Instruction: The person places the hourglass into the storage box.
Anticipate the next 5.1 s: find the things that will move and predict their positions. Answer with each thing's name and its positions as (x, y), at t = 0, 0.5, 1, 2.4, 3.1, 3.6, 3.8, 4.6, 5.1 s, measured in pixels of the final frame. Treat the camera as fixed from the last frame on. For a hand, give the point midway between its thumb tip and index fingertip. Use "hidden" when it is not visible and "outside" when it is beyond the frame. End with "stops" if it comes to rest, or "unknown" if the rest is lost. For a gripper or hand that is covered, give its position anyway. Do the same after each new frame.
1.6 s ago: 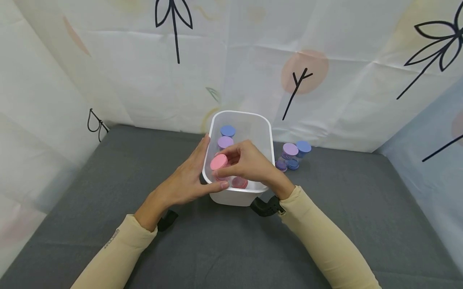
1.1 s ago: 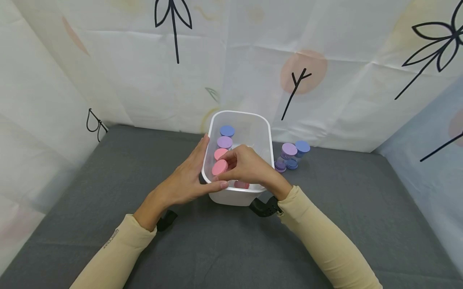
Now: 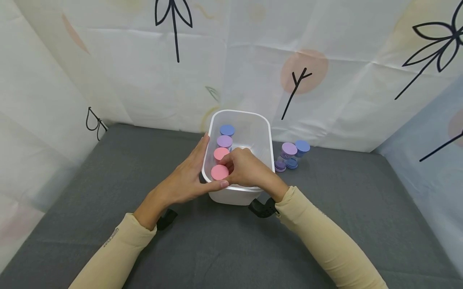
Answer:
blue hourglass: (298, 154) (298, 154) (298, 154) (298, 154) (298, 154) (298, 154) (298, 154) (316, 145) (333, 138)
right hand: (217, 178) (215, 173) (220, 159) (306, 136) (305, 146) (302, 145) (299, 146) (319, 137) (339, 125)

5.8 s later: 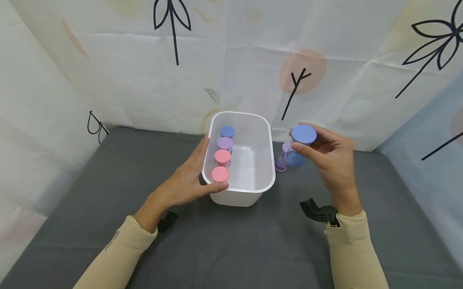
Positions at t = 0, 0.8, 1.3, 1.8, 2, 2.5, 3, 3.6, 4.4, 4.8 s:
blue hourglass: (299, 147) (257, 135) (250, 143) (249, 144) (247, 145) (242, 146) stops
right hand: (296, 136) (248, 127) (238, 138) (239, 142) (240, 144) (238, 144) (238, 145) (239, 138) (286, 131) (292, 142)

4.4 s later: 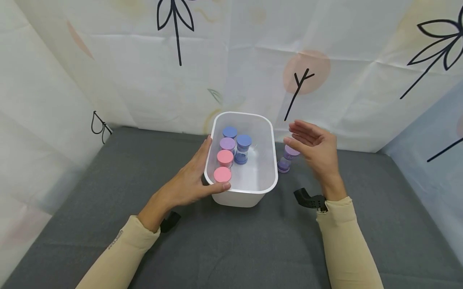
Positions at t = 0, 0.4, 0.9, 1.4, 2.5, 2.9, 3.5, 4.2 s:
purple hourglass: (288, 158) (288, 158) (288, 158) (296, 154) (281, 153) (258, 161) (250, 164) (246, 163)
right hand: (289, 131) (294, 143) (289, 151) (296, 146) (283, 139) (256, 153) (244, 160) (242, 164)

